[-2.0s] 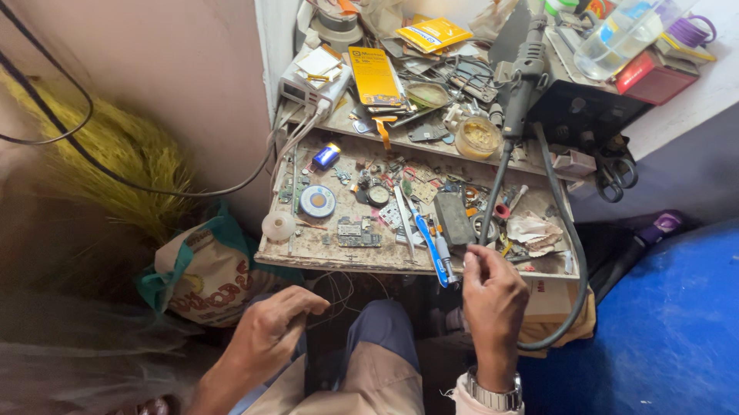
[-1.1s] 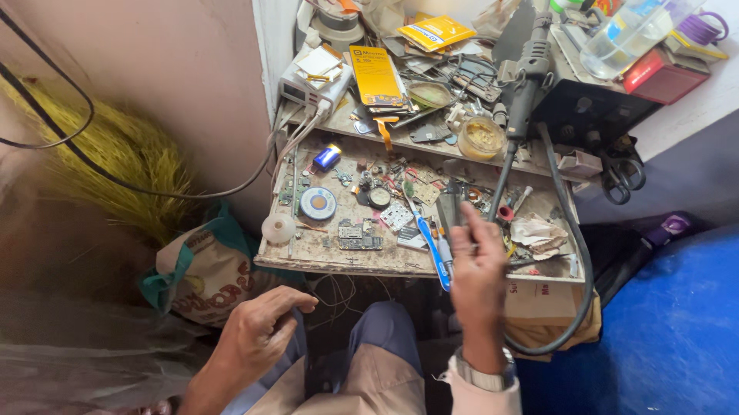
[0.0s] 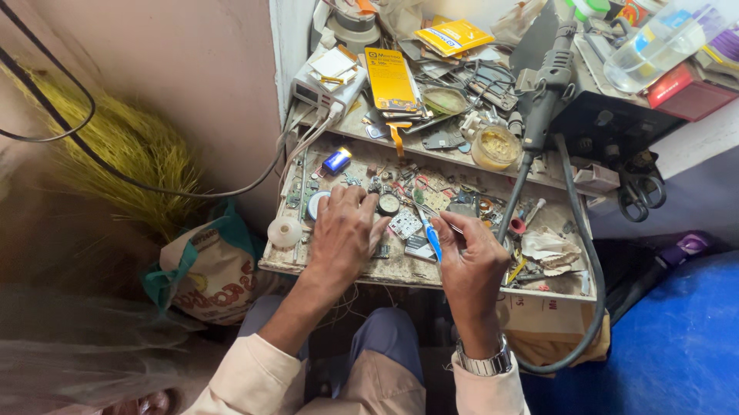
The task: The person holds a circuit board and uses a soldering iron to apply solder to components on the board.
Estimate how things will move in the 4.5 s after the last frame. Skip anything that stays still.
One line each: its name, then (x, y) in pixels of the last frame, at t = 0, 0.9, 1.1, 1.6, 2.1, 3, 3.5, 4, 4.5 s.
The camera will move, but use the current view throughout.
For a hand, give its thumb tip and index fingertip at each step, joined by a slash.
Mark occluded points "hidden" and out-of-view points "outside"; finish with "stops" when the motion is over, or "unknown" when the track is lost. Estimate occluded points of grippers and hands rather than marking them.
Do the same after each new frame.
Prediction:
metal tweezers: (443, 222) (438, 219) (429, 217) (411, 208) (448, 216) (362, 267) (350, 275) (351, 279) (364, 265)
left hand: (389, 222)/(375, 202) (396, 218)/(374, 204) (398, 216)/(375, 204) (396, 217)/(375, 206) (396, 217)/(375, 204) (314, 271)/(313, 255) (320, 277)/(320, 260) stops
right hand: (434, 219)/(445, 216) (427, 220)/(433, 210) (425, 218)/(430, 209) (419, 215)/(420, 208) (436, 215)/(442, 207) (374, 287)/(380, 275) (363, 296)/(361, 289) (368, 301)/(365, 292) (383, 283)/(385, 268)

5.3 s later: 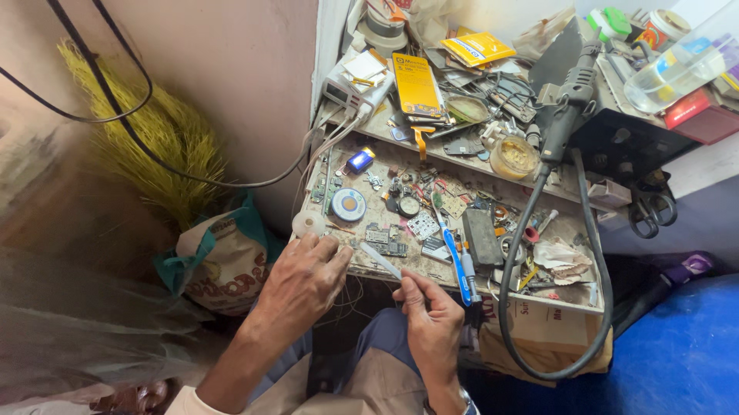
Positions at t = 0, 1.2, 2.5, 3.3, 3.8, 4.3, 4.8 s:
metal tweezers: (386, 264) (417, 265) (503, 237) stops
left hand: (346, 268)/(346, 249) (339, 269)/(342, 250) (293, 302)/(302, 279) outside (199, 114)/(185, 126) (374, 303)/(355, 298) (238, 208)/(194, 199)
right hand: (405, 282)/(404, 270) (429, 292)/(430, 276) (476, 298)/(485, 293) (364, 323)/(367, 316) unknown

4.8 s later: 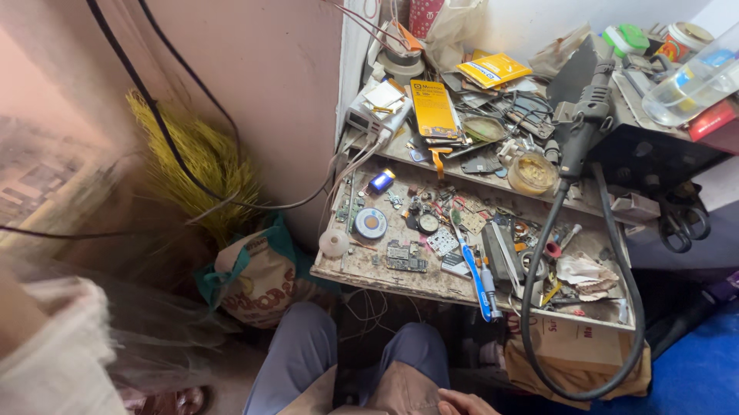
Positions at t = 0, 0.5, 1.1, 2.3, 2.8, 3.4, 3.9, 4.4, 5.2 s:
metal tweezers: (506, 254) (506, 254) (506, 254) (506, 254) (411, 258) (306, 263) (323, 252) (328, 247) (332, 245)
blue-handled soldering iron: hidden (446, 359) (531, 342) (522, 300) (477, 334) (451, 317) (436, 321) stops
left hand: (256, 240)/(222, 233) (432, 367)/(424, 352) (404, 383)/(410, 352) (381, 311)/(377, 297) (391, 324)/(397, 297) (338, 268)/(337, 255) (356, 266)/(349, 242) (356, 264)/(344, 232) (361, 257)/(355, 234)
right hand: (441, 397)/(446, 386) (437, 381)/(460, 352) (512, 351)/(530, 322) (506, 287)/(517, 278) (460, 313)/(466, 309) (449, 311)/(449, 291) (426, 313)/(427, 297) stops

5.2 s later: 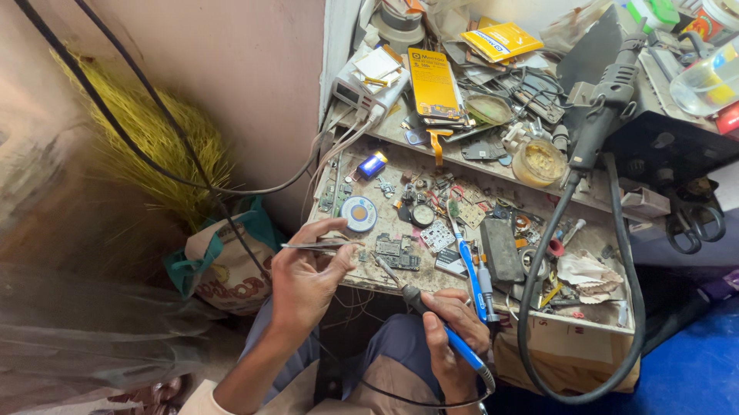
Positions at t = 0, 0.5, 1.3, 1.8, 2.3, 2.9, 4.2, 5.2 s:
right hand: (427, 314)/(427, 295) (432, 311)/(432, 293) (434, 311)/(433, 291) (421, 315)/(426, 297) (411, 316)/(417, 298) (409, 315)/(415, 297) (415, 316)/(418, 295) (418, 317)/(421, 297)

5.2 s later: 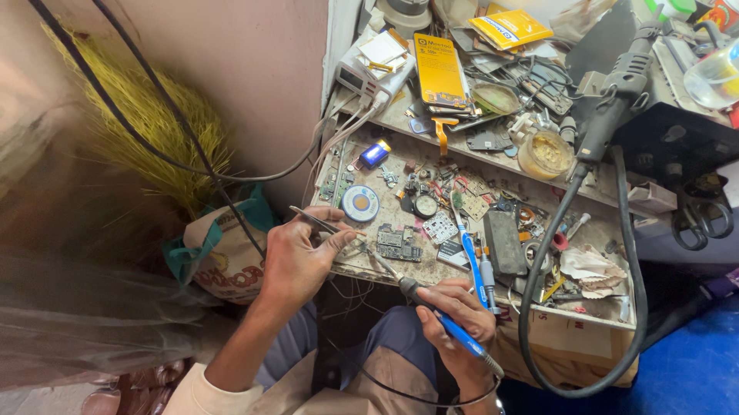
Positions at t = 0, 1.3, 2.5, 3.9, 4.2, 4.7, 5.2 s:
metal tweezers: (323, 225) (321, 224) (321, 223) (303, 226) (309, 222) (317, 224) (320, 221)
left hand: (351, 232)/(339, 216) (349, 233)/(338, 217) (348, 233)/(337, 216) (333, 226)/(328, 209) (339, 230)/(332, 209) (342, 228)/(329, 203) (345, 226)/(334, 210)

